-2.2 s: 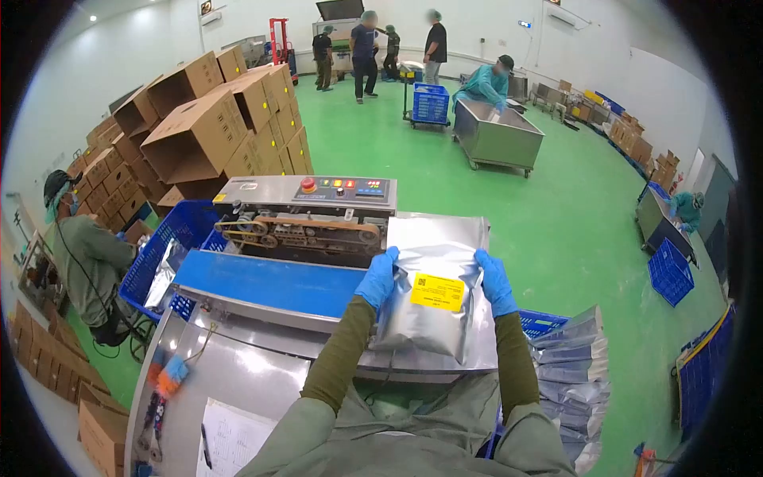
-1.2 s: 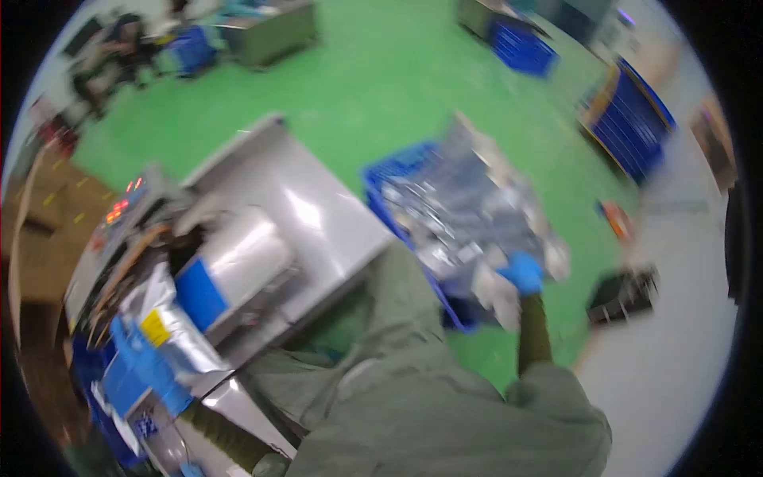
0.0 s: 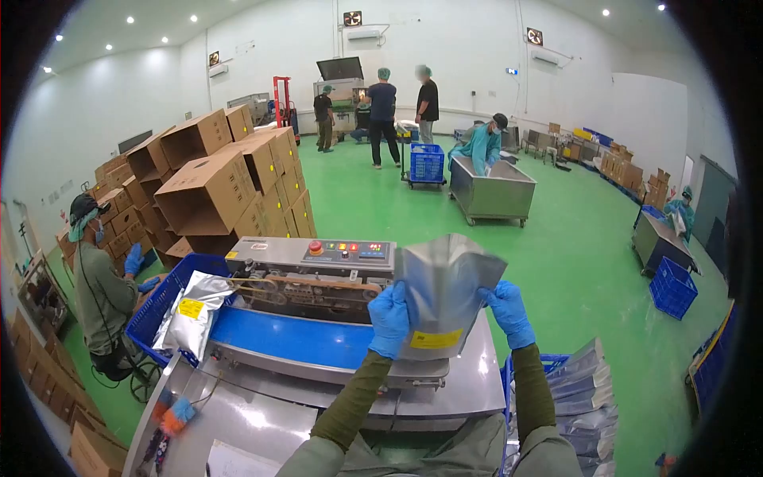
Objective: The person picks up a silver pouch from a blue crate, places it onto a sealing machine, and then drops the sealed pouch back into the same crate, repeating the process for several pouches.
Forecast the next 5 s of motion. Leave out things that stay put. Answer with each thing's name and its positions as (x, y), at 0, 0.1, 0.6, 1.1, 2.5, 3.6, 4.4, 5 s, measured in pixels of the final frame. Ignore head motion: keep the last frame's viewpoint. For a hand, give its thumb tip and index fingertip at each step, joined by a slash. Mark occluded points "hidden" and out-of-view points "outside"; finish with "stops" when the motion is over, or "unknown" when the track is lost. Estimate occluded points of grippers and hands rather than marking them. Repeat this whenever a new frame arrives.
silver pouch with yellow label: (442, 298) (442, 300) (437, 307) (410, 343) (267, 337) (267, 337) hidden hidden
silver pouch with yellow label: hidden hidden hidden hidden (512, 349) (438, 308) (368, 346) (320, 335)
left hand: (402, 284)/(406, 286) (397, 284)/(399, 285) (390, 284)/(399, 295) (375, 311)/(385, 318) (479, 338)/(485, 318) (393, 280)/(402, 293) (325, 313)/(330, 311) (307, 315)/(309, 312)
right hand: (480, 294)/(481, 295) (477, 297)/(476, 298) (478, 291)/(469, 298) (450, 312)/(444, 320) (583, 319)/(576, 344) (477, 289)/(467, 292) (490, 327)/(490, 333) (587, 347)/(587, 352)

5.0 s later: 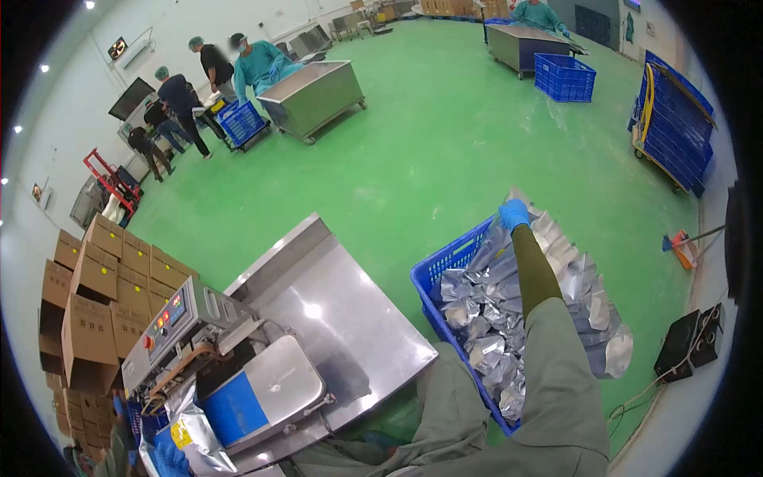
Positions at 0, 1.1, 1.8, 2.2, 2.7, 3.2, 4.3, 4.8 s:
silver pouch with yellow label: (197, 435) (144, 466) (144, 466) (144, 466) (144, 466) (144, 466) (144, 466) hidden
silver pouch with yellow label: (497, 238) (201, 391) (198, 378) (200, 386) (244, 376) (253, 393) (173, 444) (160, 462)
silver pouch with yellow label: hidden (507, 308) (507, 308) (507, 308) (507, 308) (507, 308) (532, 256) (495, 252)
left hand: (158, 450)/(163, 439) (165, 397)/(190, 399) (159, 398)/(184, 403) (176, 391)/(194, 389) (205, 360)/(216, 357) (208, 381)/(221, 389) (183, 432)/(173, 424) (218, 413)/(210, 400)
right hand: (500, 208)/(505, 212) (229, 355)/(222, 341) (242, 344)/(241, 337) (213, 359)/(218, 347) (243, 321)/(253, 334) (244, 337)/(258, 353) (558, 220)/(564, 219) (517, 218)/(524, 221)

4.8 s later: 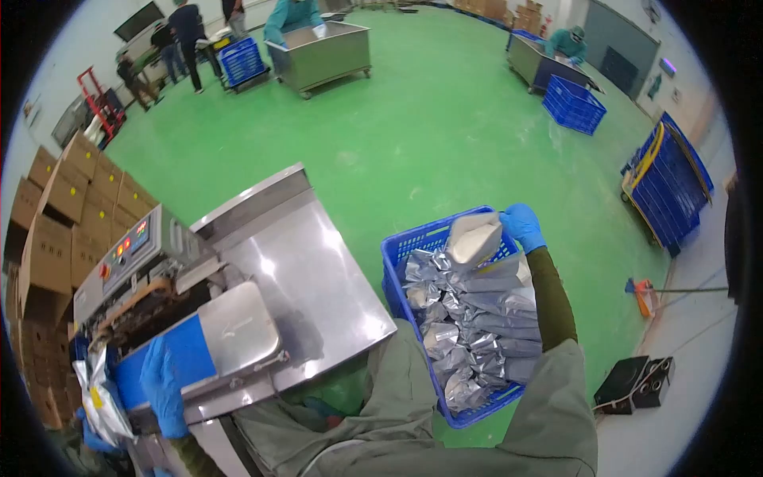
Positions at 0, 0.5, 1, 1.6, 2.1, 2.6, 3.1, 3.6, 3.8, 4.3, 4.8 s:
silver pouch with yellow label: (475, 242) (153, 341) (151, 338) (181, 326) (215, 336) (182, 357) (139, 372) (106, 400) stops
silver pouch with yellow label: hidden hidden hidden hidden (501, 275) (501, 275) (502, 270) (316, 263) (212, 282) (206, 284) (220, 283)
left hand: (168, 357)/(161, 342) (154, 306)/(158, 270) (130, 334)/(128, 325) (144, 310)/(163, 303) (162, 318)/(180, 327) (138, 363)/(125, 347) (138, 377)/(116, 360) (222, 321)/(222, 285) (128, 329)/(130, 307) (127, 342)/(128, 331) (139, 308)/(158, 307)
right hand: (502, 216)/(508, 221) (246, 116)/(272, 162) (210, 289)/(216, 286) (208, 272)/(220, 280) (223, 275)/(232, 288) (373, 296)/(387, 295) (536, 255)/(542, 261) (351, 163)/(377, 209) (181, 213)/(198, 249) (217, 286)/(223, 284) (214, 266)/(219, 269)

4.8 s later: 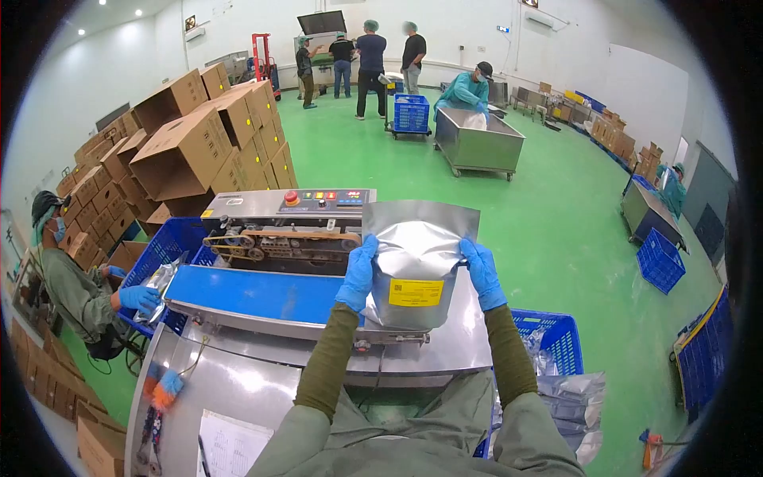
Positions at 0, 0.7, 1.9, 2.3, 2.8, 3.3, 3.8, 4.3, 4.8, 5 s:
silver pouch with yellow label: (417, 265) (374, 297) (180, 282) (180, 282) (180, 282) (180, 282) (180, 282) hidden hidden hidden
silver pouch with yellow label: (571, 386) (571, 386) (570, 316) (461, 270) (418, 250) (408, 255) (402, 302) (325, 301) (245, 293) (251, 287)
silver pouch with yellow label: hidden hidden hidden hidden hidden (570, 403) (570, 403) (570, 403) (567, 401) (561, 357)
left hand: (371, 239)/(384, 248) (336, 259)/(344, 269) (416, 298)/(414, 283) (419, 261)/(415, 249) (365, 240)/(367, 243) (375, 242)/(377, 252) (366, 266)/(377, 272) (311, 263)/(317, 264) (226, 281)/(236, 278) (282, 272)/(286, 274)
right hand: (466, 246)/(456, 251) (414, 261)/(407, 270) (590, 302)/(589, 315) (524, 230)/(525, 253) (469, 247)/(474, 254) (446, 244)/(445, 241) (444, 265)/(439, 280) (453, 296)/(449, 302) (593, 401)/(596, 403) (587, 351)/(585, 361)

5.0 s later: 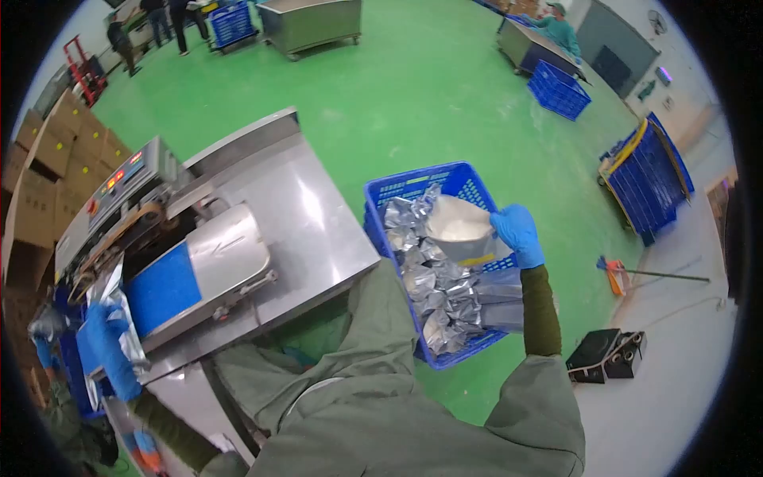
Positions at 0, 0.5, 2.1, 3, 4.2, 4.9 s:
silver pouch with yellow label: (117, 316) (73, 387) (73, 387) (73, 387) hidden hidden
silver pouch with yellow label: (463, 230) (146, 197) (200, 259) (119, 319) (65, 390) (65, 390)
silver pouch with yellow label: (498, 286) (498, 286) (498, 286) (510, 288) (135, 229) (143, 226)
left hand: (101, 306)/(109, 302) (135, 215)/(131, 194) (145, 243)/(157, 251) (95, 343)/(107, 346) (104, 224)/(104, 217) (120, 219)/(137, 220)
right hand: (495, 217)/(498, 228) (225, 81)/(250, 129) (212, 193)/(216, 205) (533, 263)/(541, 264) (203, 186)/(205, 173) (205, 171)/(212, 175)

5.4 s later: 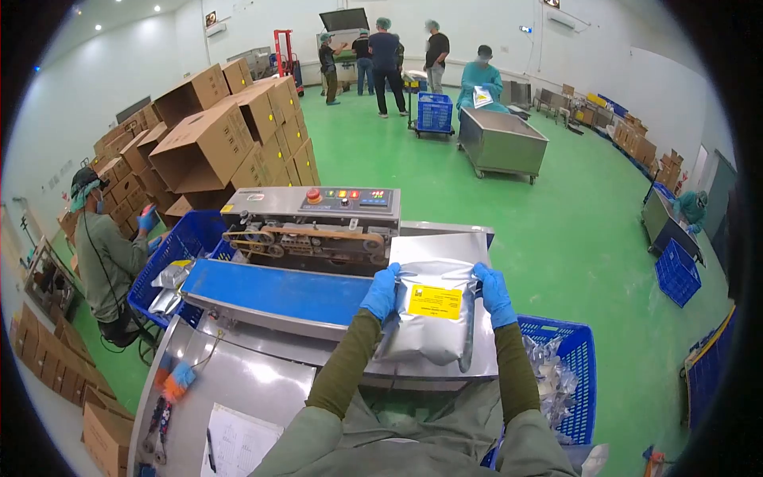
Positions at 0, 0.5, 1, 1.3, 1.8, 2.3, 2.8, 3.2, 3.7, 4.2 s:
silver pouch with yellow label: (434, 298) (393, 297) (307, 294) (305, 297) (174, 283) (174, 283) (174, 283) (174, 283) hidden hidden
silver pouch with yellow label: (584, 460) (584, 460) (591, 447) (588, 406) (541, 302) (459, 283) (447, 282) (415, 302) (341, 297) (326, 286)
left hand: (396, 262)/(407, 267) (350, 264)/(354, 268) (267, 281)/(265, 269) (316, 266)/(325, 269) (446, 260)/(448, 259) (406, 252)/(410, 253) (400, 243)/(411, 252) (379, 266)/(390, 272) (325, 262)/(324, 262) (364, 276)/(366, 262)
right hand: (478, 264)/(471, 272) (441, 276)/(434, 284) (613, 446)/(618, 450) (601, 415)/(599, 425) (582, 245)/(578, 270) (495, 273)/(494, 264) (495, 254)/(484, 263) (460, 264)/(453, 276) (510, 341)/(503, 342) (570, 438)/(565, 446)

